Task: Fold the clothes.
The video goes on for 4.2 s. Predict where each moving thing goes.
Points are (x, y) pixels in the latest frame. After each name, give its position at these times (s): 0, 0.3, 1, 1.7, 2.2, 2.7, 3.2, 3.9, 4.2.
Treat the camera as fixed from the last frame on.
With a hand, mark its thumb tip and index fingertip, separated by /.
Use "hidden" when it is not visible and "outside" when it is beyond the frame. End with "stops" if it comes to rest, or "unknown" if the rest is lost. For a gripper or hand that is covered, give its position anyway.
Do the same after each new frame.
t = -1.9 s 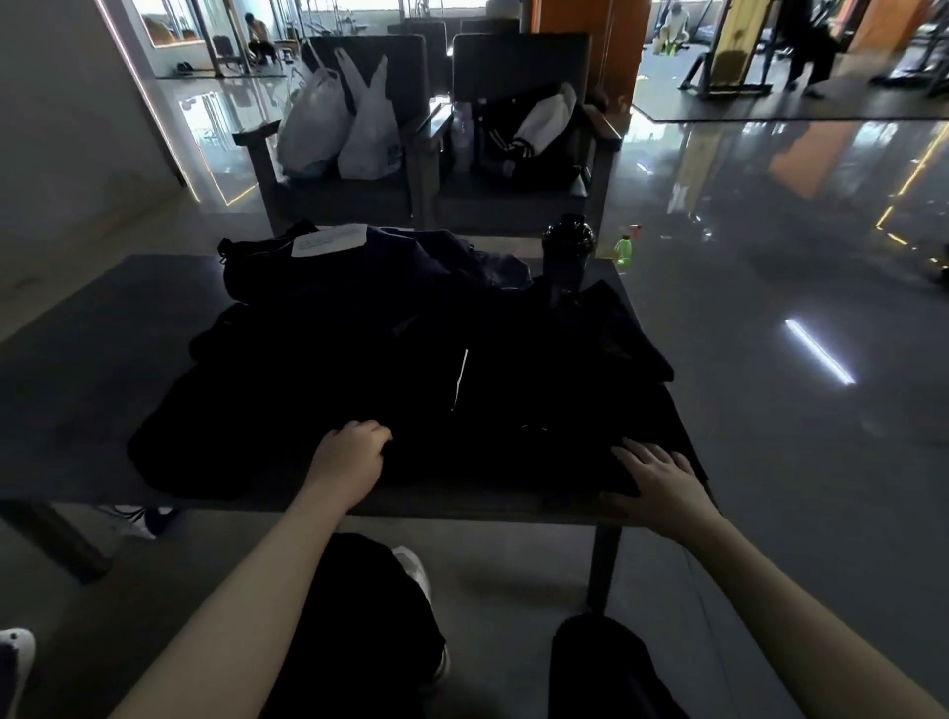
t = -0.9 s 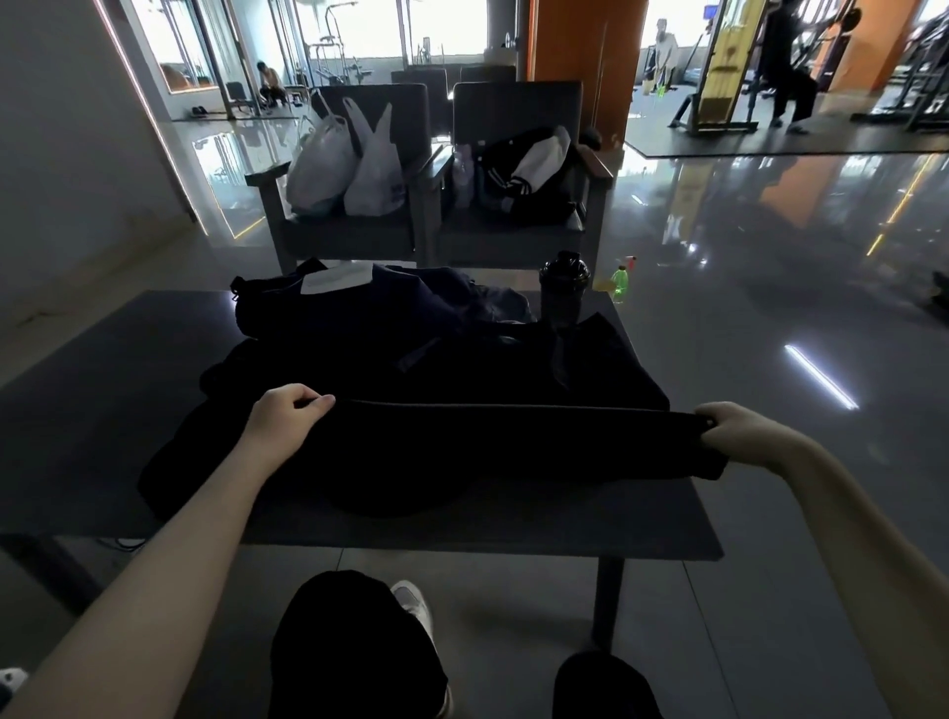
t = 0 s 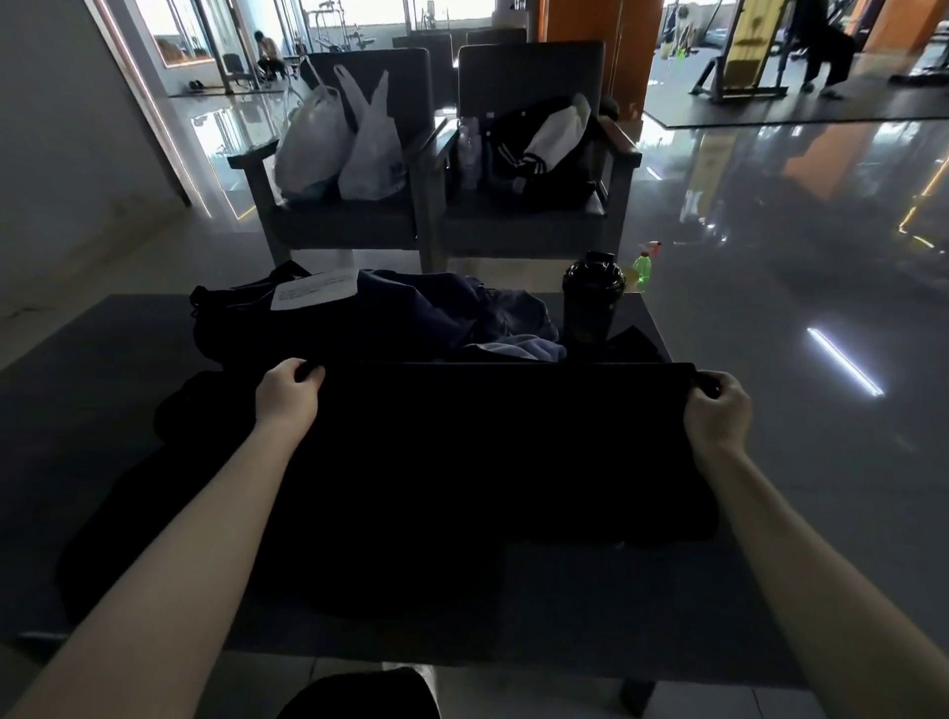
black garment: (512, 449) (515, 441) (515, 453) (529, 449) (555, 453) (559, 457) (563, 455) (580, 542) (579, 553)
left hand: (320, 365)/(319, 368) (347, 343)/(341, 346) (400, 436)/(394, 467) (424, 412)/(389, 414) (501, 460)/(497, 413) (523, 475)/(518, 466) (507, 468)/(465, 417) (508, 586)/(497, 544) (495, 645)/(497, 573)
right hand: (698, 385)/(691, 377) (686, 373)/(687, 365) (563, 447)/(583, 403) (575, 471)/(586, 426) (579, 438)/(579, 442) (574, 438)/(579, 416) (560, 483)/(568, 447) (547, 711)/(552, 597) (587, 686)/(581, 635)

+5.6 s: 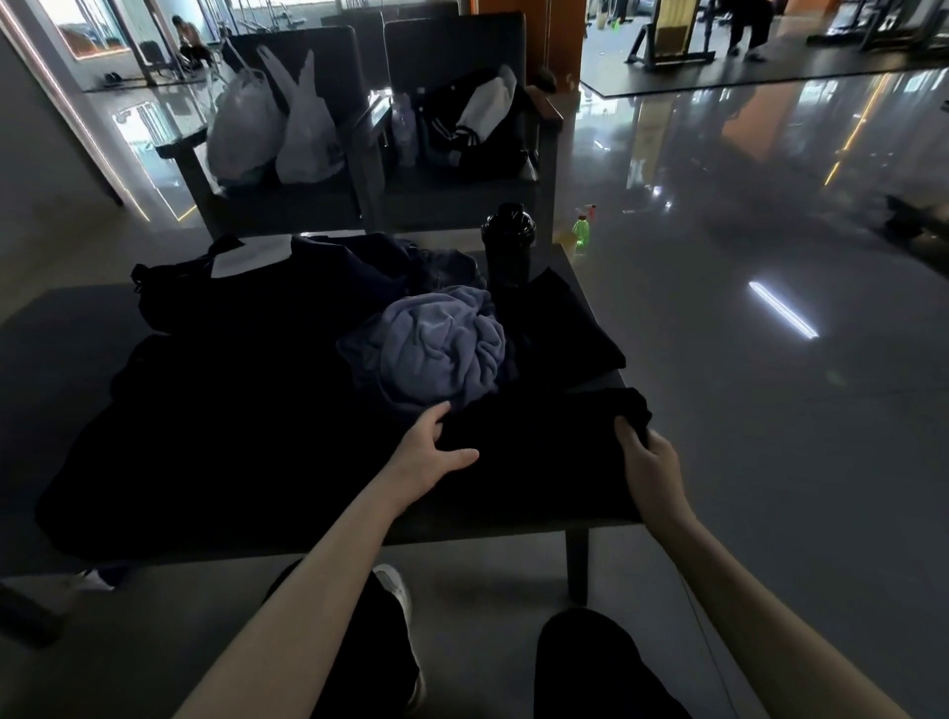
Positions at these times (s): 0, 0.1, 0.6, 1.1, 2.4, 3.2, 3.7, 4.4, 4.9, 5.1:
black garment: (541, 452) (552, 455) (556, 456) (567, 455) (546, 436) (556, 323) (547, 326) (546, 319) (544, 329) (544, 329)
black garment with white strip: (289, 452) (289, 452) (289, 452) (289, 452) (289, 452) (289, 452) (289, 452) (289, 452) (332, 457) (340, 453)
left hand: (480, 453)/(451, 403) (483, 438)/(469, 384) (488, 400)/(489, 361) (541, 453)/(529, 421) (492, 392)/(480, 402) (528, 275)/(491, 263) (541, 315)/(530, 301) (453, 352)/(456, 332) (345, 421)/(332, 407) (323, 419)/(302, 398)
right hand: (620, 417)/(614, 453) (630, 419)/(636, 458) (643, 428)/(651, 440) (606, 448)/(613, 456) (573, 416)/(572, 420) (589, 325)/(592, 336) (565, 326)/(573, 301) (513, 333)/(525, 311) (398, 412)/(400, 375) (384, 426)/(389, 398)

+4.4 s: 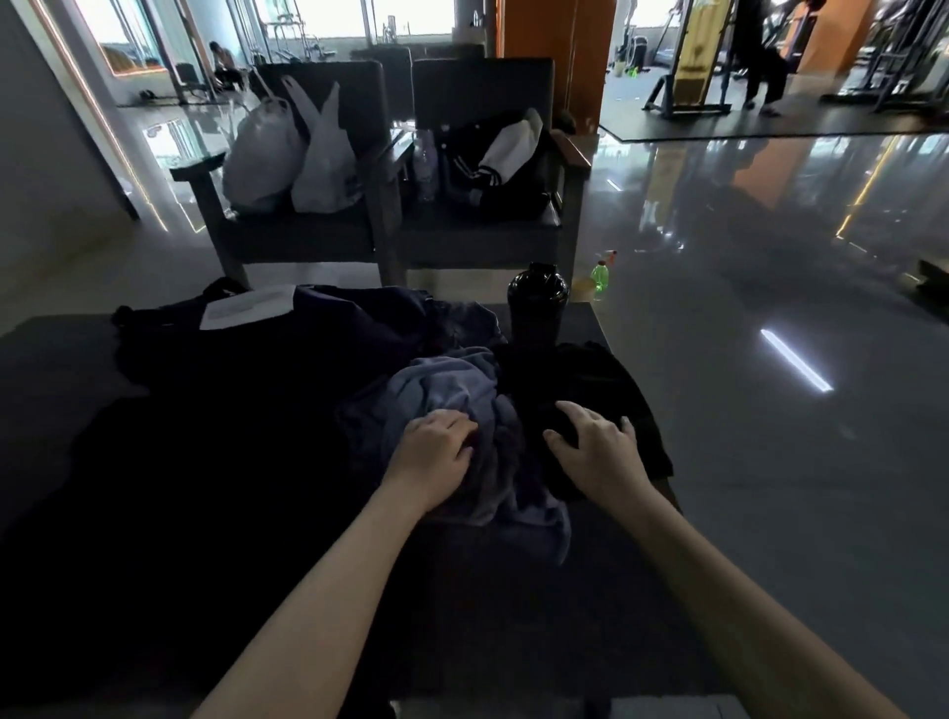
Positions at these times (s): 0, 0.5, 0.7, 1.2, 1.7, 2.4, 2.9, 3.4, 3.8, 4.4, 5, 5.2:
black garment with white strip: (282, 526) (327, 534) (338, 529) (327, 538) (353, 531) (391, 505) (394, 523) (408, 536) (431, 540) (457, 523) (445, 482) (456, 488)
left hand: (472, 442)/(477, 414) (338, 519)/(325, 494) (311, 515)/(290, 483) (268, 544)/(293, 508) (287, 539)/(294, 496) (229, 544)/(228, 543) (242, 561)/(239, 526) (217, 515)/(215, 490) (420, 542)/(415, 465) (448, 497)/(425, 504) (314, 509)/(299, 519) (296, 457)/(302, 469)
right hand: (546, 426)/(560, 396) (402, 519)/(408, 467) (385, 537)/(394, 494) (356, 590)/(373, 533) (391, 550)/(398, 553) (480, 506)/(466, 502) (443, 503)/(474, 467) (490, 505)/(476, 517) (458, 522)/(482, 493) (488, 508)/(502, 487) (615, 436)/(603, 435) (608, 424)/(623, 447)

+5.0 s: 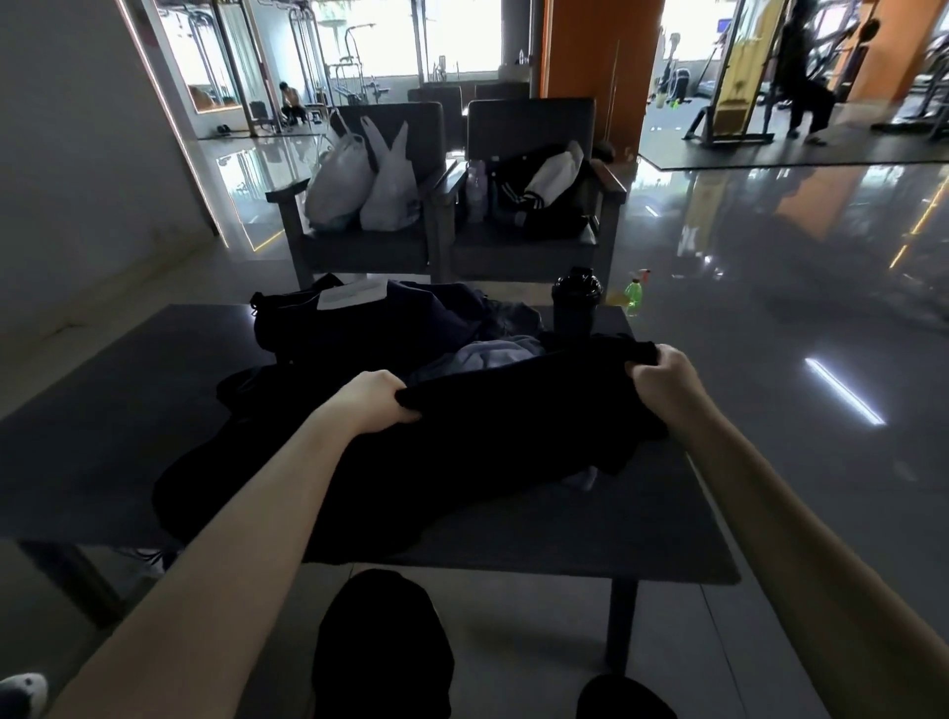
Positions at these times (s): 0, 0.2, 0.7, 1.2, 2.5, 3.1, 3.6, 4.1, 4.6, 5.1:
black garment with white strip: (497, 437) (506, 441) (516, 458) (512, 455) (523, 436) (524, 431) (517, 424) (508, 425) (509, 464) (496, 470)
left hand: (420, 418)/(410, 422) (417, 374)/(418, 384) (382, 396)/(381, 386) (393, 384)/(395, 376) (509, 497)/(491, 463) (512, 440)/(500, 428) (521, 448)/(524, 430) (398, 376)/(404, 369) (366, 498)/(382, 500) (369, 469)/(365, 469)
right hand: (631, 371)/(622, 370) (625, 354)/(634, 370) (646, 338)/(650, 344) (654, 355)/(650, 361) (624, 458)/(667, 449) (626, 428)/(621, 437) (633, 416)/(629, 421) (649, 430)/(646, 435) (674, 491)/(673, 484) (652, 501)/(637, 464)

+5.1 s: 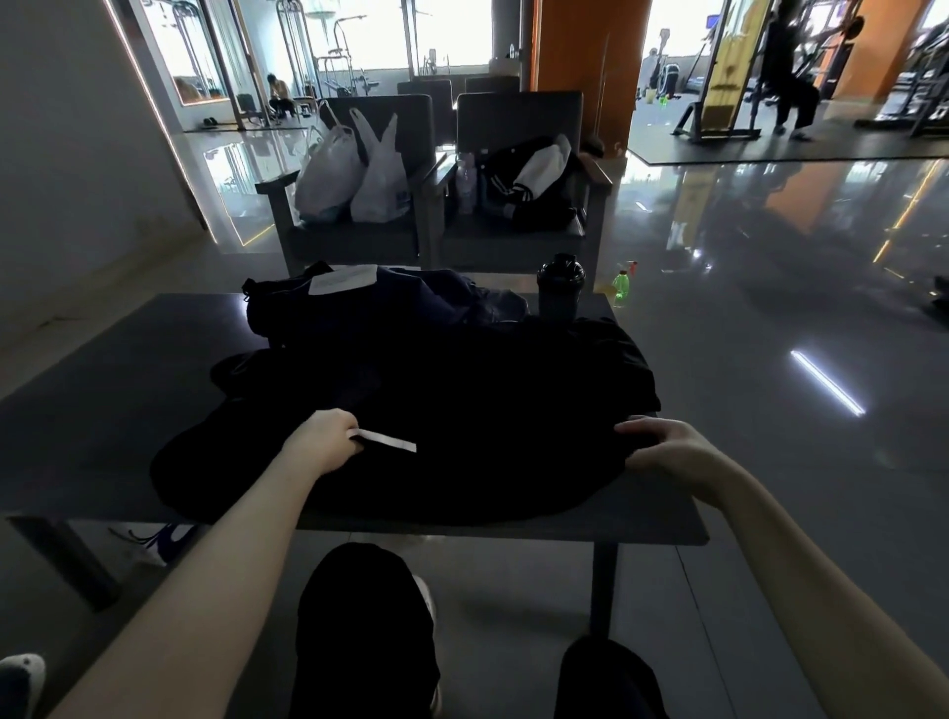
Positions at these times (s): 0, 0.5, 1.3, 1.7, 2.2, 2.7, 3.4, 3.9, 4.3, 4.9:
black garment with white strip: (482, 442) (472, 410) (508, 400) (505, 412) (515, 394) (515, 404) (508, 403) (464, 425) (433, 434) (439, 438)
left hand: (360, 442)/(356, 443) (335, 379)/(333, 385) (449, 354)/(449, 359) (409, 369)/(406, 374) (433, 295)/(426, 306) (456, 344)/(450, 331) (420, 339)/(421, 346) (353, 353)/(360, 364) (332, 367)/(337, 371) (329, 391)/(324, 391)
right hand: (627, 467)/(615, 435) (625, 366)/(627, 365) (612, 353)/(608, 345) (646, 358)/(642, 356) (669, 360)/(669, 359) (642, 359)/(643, 348) (653, 360)/(647, 351) (626, 361)/(618, 360) (576, 349)/(579, 350) (574, 346)/(570, 341)

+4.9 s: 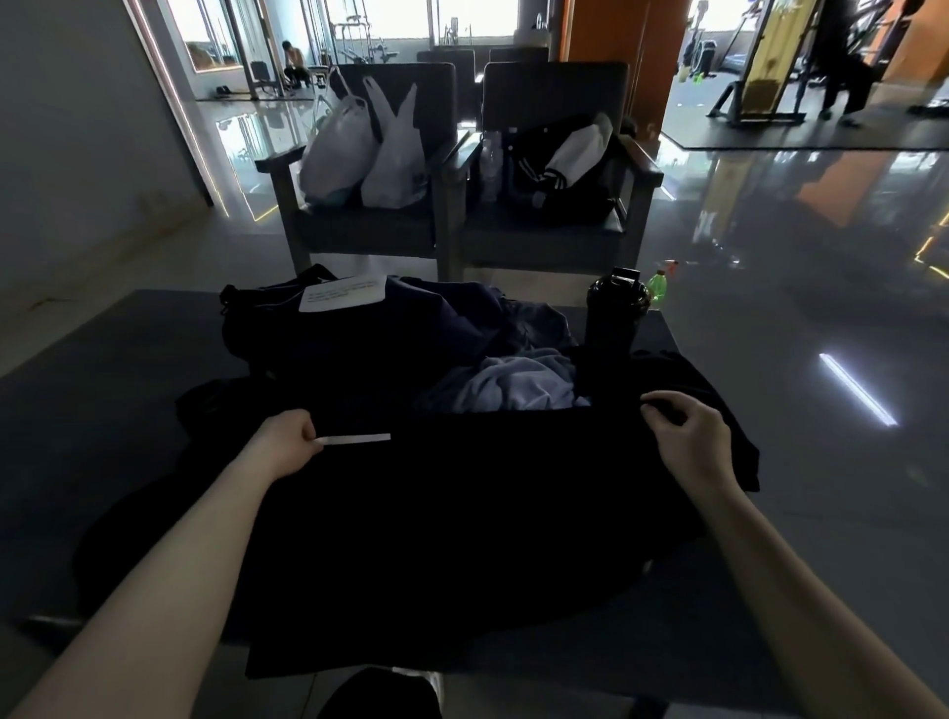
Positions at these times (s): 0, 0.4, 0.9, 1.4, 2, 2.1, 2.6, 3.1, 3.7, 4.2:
black garment with white strip: (460, 522) (462, 529) (466, 528) (466, 539) (481, 564) (480, 567) (474, 569) (487, 553) (481, 553) (470, 557)
left hand: (319, 442)/(312, 443) (353, 460)/(349, 441) (417, 534)/(404, 497) (418, 568)/(402, 532) (416, 610)/(403, 542) (434, 629)/(423, 558) (424, 613)/(417, 583) (422, 593)/(410, 551) (408, 586)/(380, 538) (342, 647)/(363, 580)
right hand: (647, 406)/(641, 397) (612, 471)/(623, 435) (589, 517)/(600, 494) (617, 602)/(651, 536) (670, 614)/(695, 621) (670, 588)/(699, 606) (648, 532)/(664, 540) (675, 463)/(693, 455) (569, 561)/(580, 549) (507, 679)/(531, 605)

